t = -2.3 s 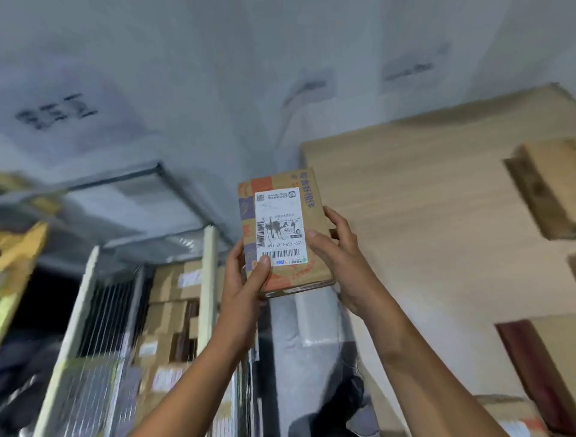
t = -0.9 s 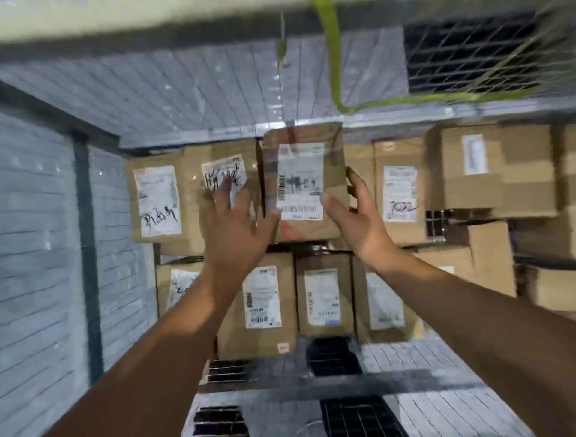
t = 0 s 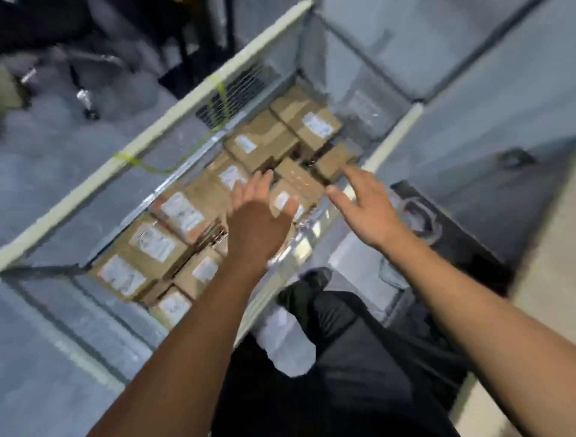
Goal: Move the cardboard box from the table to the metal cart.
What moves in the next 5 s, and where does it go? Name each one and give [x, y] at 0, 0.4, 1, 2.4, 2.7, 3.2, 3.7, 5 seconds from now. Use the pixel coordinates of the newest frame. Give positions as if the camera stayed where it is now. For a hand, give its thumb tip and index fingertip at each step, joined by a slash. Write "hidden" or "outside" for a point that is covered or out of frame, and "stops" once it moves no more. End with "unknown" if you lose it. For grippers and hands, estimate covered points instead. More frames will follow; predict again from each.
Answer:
cardboard box with green leaf tape: outside outside outside outside outside [575, 199] [303, 157] [221, 181]
left hand: [294, 195]/[269, 171] outside/[545, 170] outside outside outside outside [300, 178]/[260, 148] [230, 198]/[211, 187]
right hand: [330, 188]/[341, 165] outside outside outside outside outside [340, 168]/[360, 130] [250, 184]/[249, 168]

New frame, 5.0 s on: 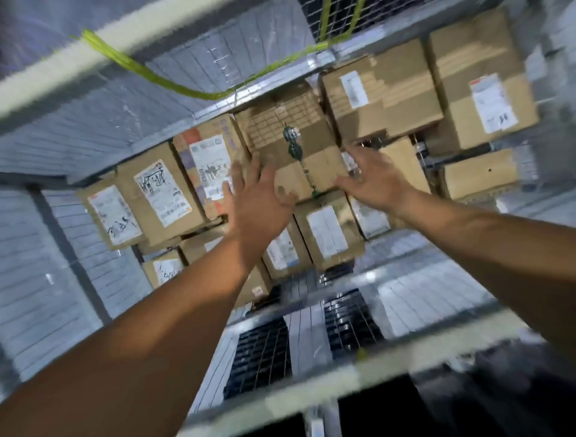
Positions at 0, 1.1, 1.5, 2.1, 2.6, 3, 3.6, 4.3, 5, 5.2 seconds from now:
long cardboard box with red JDL lettering: outside outside outside outside outside outside outside outside [458, 144] [383, 116]

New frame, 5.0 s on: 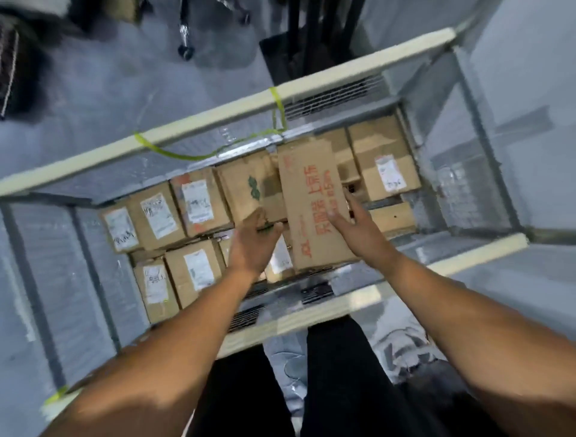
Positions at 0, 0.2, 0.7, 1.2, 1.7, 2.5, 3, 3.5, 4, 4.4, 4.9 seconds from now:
long cardboard box with red JDL lettering: [315, 204] [303, 180] [299, 176] stops
small cardboard box with orange tape and white label: outside outside outside outside outside outside outside outside outside [473, 240] [365, 162]
left hand: [281, 222]/[260, 206] [288, 201]/[269, 187] [297, 190]/[283, 178] [302, 202]/[287, 179] outside/[493, 408] outside outside outside outside [474, 260]/[455, 230] [345, 174]/[323, 157]
right hand: [328, 211]/[334, 189] [312, 185]/[321, 168] [311, 183]/[315, 168] [331, 188]/[350, 172] outside outside outside outside outside [503, 256]/[545, 221] [378, 160]/[391, 138]

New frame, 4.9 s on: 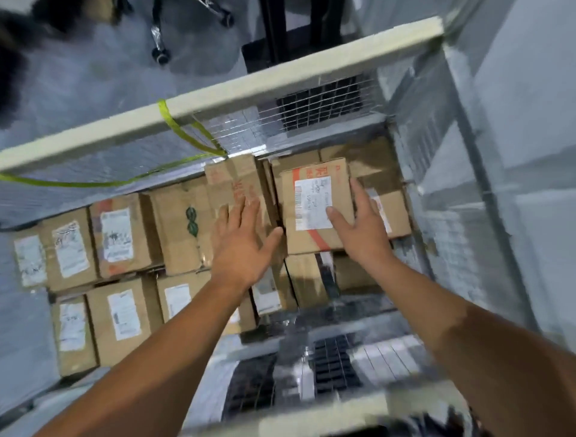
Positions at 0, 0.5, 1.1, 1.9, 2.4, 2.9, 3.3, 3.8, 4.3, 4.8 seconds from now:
small cardboard box with orange tape and white label: [316, 205] [298, 185] [296, 178] stops
cardboard box with cartoon print: hidden hidden hidden hidden hidden hidden hidden hidden outside [352, 203]
left hand: [277, 224]/[253, 197] [281, 214]/[259, 183] [298, 332]/[279, 266] unknown
right hand: [330, 207]/[352, 175] [309, 193]/[323, 195] [353, 340]/[390, 289] unknown

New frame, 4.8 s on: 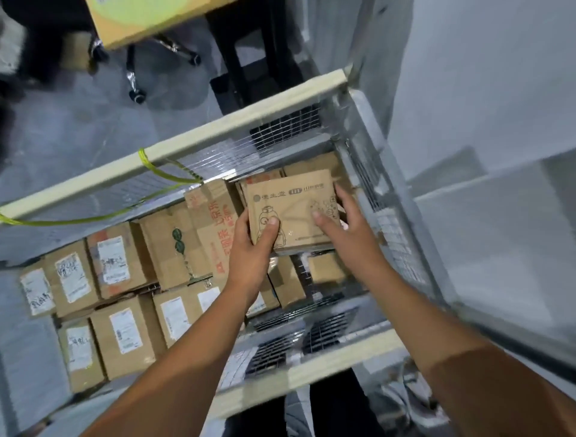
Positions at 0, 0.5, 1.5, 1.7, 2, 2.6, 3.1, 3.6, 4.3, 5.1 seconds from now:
cardboard box with cartoon print: [292, 212] [258, 181] stops
flat cardboard box with clear tape and white label: outside outside outside outside outside outside outside outside outside [332, 204]
left hand: [278, 216]/[261, 199] [251, 191]/[236, 200] outside/[359, 406] outside unknown
right hand: [313, 209]/[332, 180] [271, 184]/[281, 186] outside outside unknown

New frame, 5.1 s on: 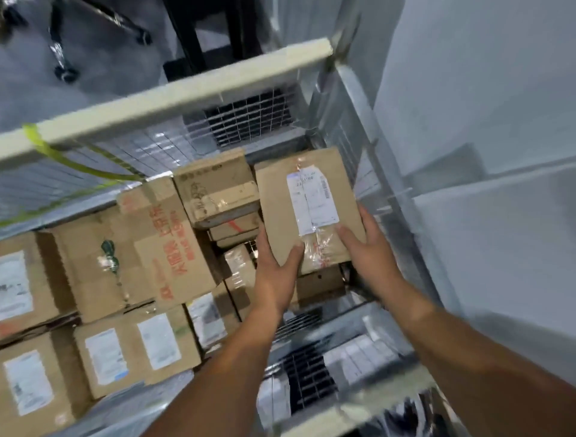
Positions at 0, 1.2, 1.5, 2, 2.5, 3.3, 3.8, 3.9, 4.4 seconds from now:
flat cardboard box with clear tape and white label: [309, 209] [296, 189] stops
left hand: [300, 241]/[267, 219] [240, 329]/[218, 293] outside unknown
right hand: [338, 225]/[347, 201] [280, 308]/[305, 266] outside unknown

